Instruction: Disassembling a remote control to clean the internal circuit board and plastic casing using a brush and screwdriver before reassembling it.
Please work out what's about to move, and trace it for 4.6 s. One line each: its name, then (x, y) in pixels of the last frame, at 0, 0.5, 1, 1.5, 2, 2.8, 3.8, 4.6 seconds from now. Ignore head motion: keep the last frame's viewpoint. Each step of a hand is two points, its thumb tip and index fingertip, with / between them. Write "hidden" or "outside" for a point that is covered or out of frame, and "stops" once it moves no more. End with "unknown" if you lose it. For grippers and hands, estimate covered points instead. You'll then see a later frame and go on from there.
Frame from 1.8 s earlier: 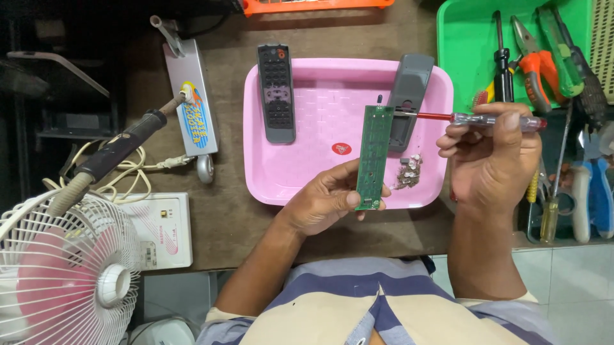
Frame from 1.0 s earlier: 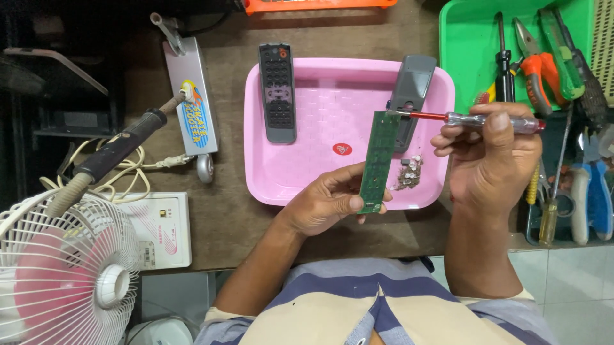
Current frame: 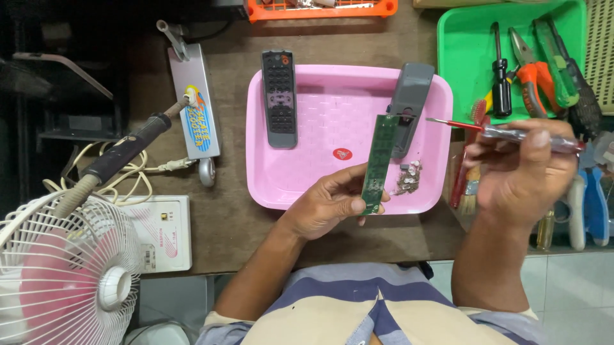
green and brown circuit board: (379, 165) (395, 155) (374, 142) (345, 118) (341, 131) (343, 128) (344, 126) (423, 135)
red and clear tester screwdriver: (506, 134) (525, 167) (506, 164) (501, 165) (495, 169) (490, 180) hidden (469, 198)
left hand: (362, 205)/(380, 164) (389, 200)/(383, 162) (365, 180)/(354, 149) (341, 152)/(332, 140) (325, 163)/(311, 184) (345, 160)/(327, 144) (347, 156)/(324, 140) (401, 143)/(404, 144)
right hand: (538, 132)/(518, 130) (501, 166)/(537, 180) (488, 161)/(516, 149) (487, 164)/(507, 158) (486, 165)/(506, 160) (498, 157)/(513, 151) (476, 161)/(485, 158) (450, 104)/(437, 120)

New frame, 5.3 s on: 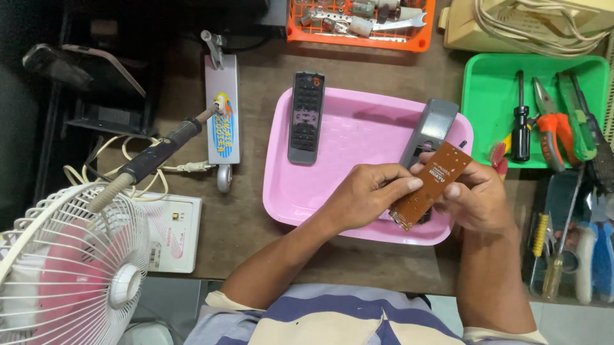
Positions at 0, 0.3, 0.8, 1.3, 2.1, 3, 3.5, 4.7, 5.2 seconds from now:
green and brown circuit board: (430, 185) (449, 177) (457, 178) (451, 177) (445, 179) (442, 177) (436, 181) (425, 178) (429, 172)
remote front casing with buttons: (306, 118) (306, 118) (312, 120) (314, 117) (393, 169) (393, 180) (392, 180) (400, 180) (398, 179)
left hand: (417, 183)/(413, 198) (341, 118)/(325, 93) (317, 101)/(293, 73) (319, 100)/(306, 86) (401, 146)/(398, 125) (397, 157)/(393, 137) (397, 158)/(394, 139) (387, 142)/(403, 137) (384, 143)/(400, 139)
right hand: (447, 189)/(428, 157) (474, 172)/(442, 146) (486, 172)/(449, 145) (478, 173)/(444, 144) (469, 170)/(442, 146) (457, 166)/(442, 145) (452, 165)/(430, 150) (440, 165)/(438, 158) (444, 162)/(444, 157)

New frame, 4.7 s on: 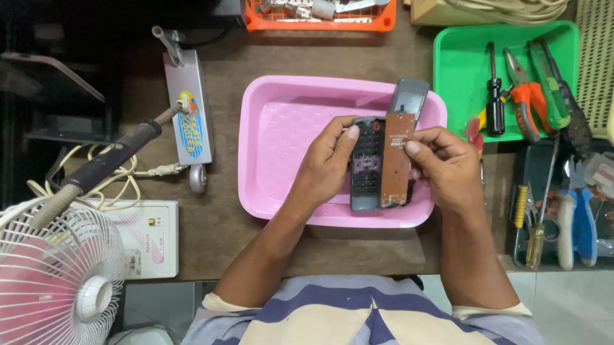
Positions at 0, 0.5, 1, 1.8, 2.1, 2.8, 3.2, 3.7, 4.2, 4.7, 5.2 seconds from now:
green and brown circuit board: (397, 160) (401, 154) (384, 162) (372, 165) (371, 164) (370, 164) (368, 164) (363, 160) (348, 145) (354, 139) (366, 139)
remote front casing with buttons: (367, 164) (366, 164) (361, 166) (369, 163) (369, 163) (370, 163) (368, 163) (363, 159) (347, 144) (351, 142) (354, 146)
left hand: (351, 127)/(367, 120) (349, 128)/(365, 122) (350, 129)/(365, 127) (356, 124)/(376, 116) (356, 126)/(378, 119) (372, 146)/(372, 124) (368, 142)/(369, 123) (359, 136)/(358, 121) (334, 120)/(332, 108) (340, 121)/(341, 103) (343, 127)/(346, 101)
right hand: (411, 145)/(409, 138) (415, 142)/(415, 137) (395, 153)/(396, 144) (381, 157)/(386, 146) (378, 156)/(384, 143) (381, 153)/(397, 136) (379, 159)/(389, 134) (377, 155)/(390, 131) (366, 184)/(362, 176) (372, 178)/(363, 173) (390, 175)/(385, 171)

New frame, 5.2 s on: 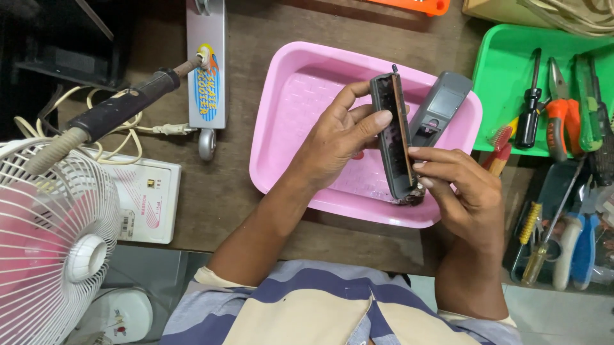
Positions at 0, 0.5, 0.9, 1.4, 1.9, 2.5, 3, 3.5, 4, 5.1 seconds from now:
green and brown circuit board: (403, 131) (411, 129) (413, 129) (397, 140) (397, 145) (407, 168) (405, 169) (410, 166) (406, 143) (395, 144)
remote front casing with buttons: (391, 137) (392, 144) (392, 146) (391, 142) (392, 145) (402, 167) (404, 171) (407, 167) (406, 143) (395, 143)
left hand: (387, 115)/(389, 86) (387, 127)/(393, 99) (384, 130)/(393, 97) (388, 128)/(395, 97) (391, 137)/(402, 99) (386, 160)/(419, 118) (387, 168)/(419, 116) (389, 153)/(421, 115) (410, 154)/(416, 121) (403, 133)/(405, 133)
right hand: (421, 174)/(417, 169) (444, 175)/(436, 167) (449, 175)/(442, 164) (419, 188)/(415, 180) (416, 193)/(409, 186) (412, 197)/(412, 166) (399, 205)/(404, 169) (436, 179)/(435, 165) (408, 174)/(408, 173) (397, 184)/(391, 167)

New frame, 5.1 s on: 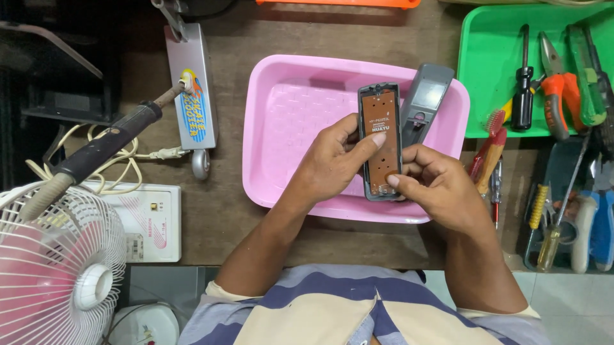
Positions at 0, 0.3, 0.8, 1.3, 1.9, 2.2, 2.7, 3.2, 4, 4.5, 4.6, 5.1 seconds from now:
green and brown circuit board: (381, 143) (381, 148) (380, 146) (380, 146) (379, 146) (380, 145) (390, 158) (393, 180) (362, 153) stops
remote front casing with buttons: (381, 142) (380, 148) (380, 146) (380, 146) (379, 146) (380, 145) (390, 158) (393, 180) (362, 153) stops
left hand: (384, 132)/(387, 131) (380, 137)/(380, 141) (377, 138)/(378, 144) (377, 141)/(378, 145) (377, 146)/(379, 140) (382, 143)/(385, 133) (393, 160)/(397, 150) (402, 183)/(405, 177) (366, 145)/(365, 136) (363, 142)/(366, 130) stops
right hand: (389, 182)/(382, 166) (393, 178)/(388, 172) (386, 185)/(381, 176) (384, 184)/(383, 178) (387, 183)/(386, 179) (385, 176)/(384, 173) (428, 141)/(424, 135) (409, 151)/(414, 138) (371, 201)/(373, 180) (373, 199)/(367, 178) stops

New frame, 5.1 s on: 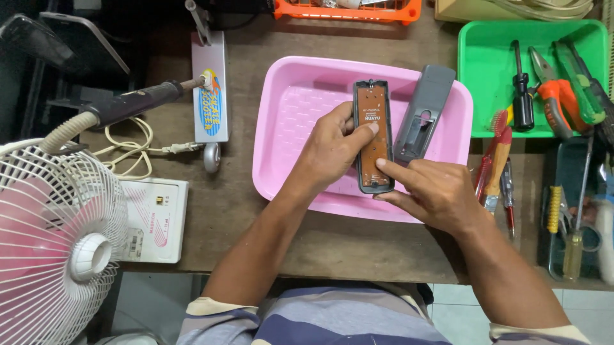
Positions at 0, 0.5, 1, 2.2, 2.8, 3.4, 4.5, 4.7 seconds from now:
green and brown circuit board: (373, 137) (377, 137) (372, 131) (362, 122) (266, 85) (265, 98) stops
remote front casing with buttons: (373, 137) (377, 137) (372, 131) (362, 123) (266, 85) (265, 98) stops
wooden paintbrush with red tip: (496, 173) (496, 173) (496, 173) (492, 179) (508, 182) (353, 93) (372, 170) (361, 145)
left hand: (373, 127)/(378, 118) (377, 138)/(382, 120) (372, 130)/(379, 108) (363, 125)/(374, 101) (269, 86)/(269, 67) (269, 102)/(268, 78) (266, 95)/(266, 81) (270, 100)/(265, 77)
right hand: (383, 192)/(377, 161) (381, 193)/(383, 162) (397, 177)/(397, 172) (510, 138)/(528, 153) (509, 165)/(524, 186) (345, 104)/(336, 95) (365, 175)/(361, 175) (360, 151)/(348, 144)

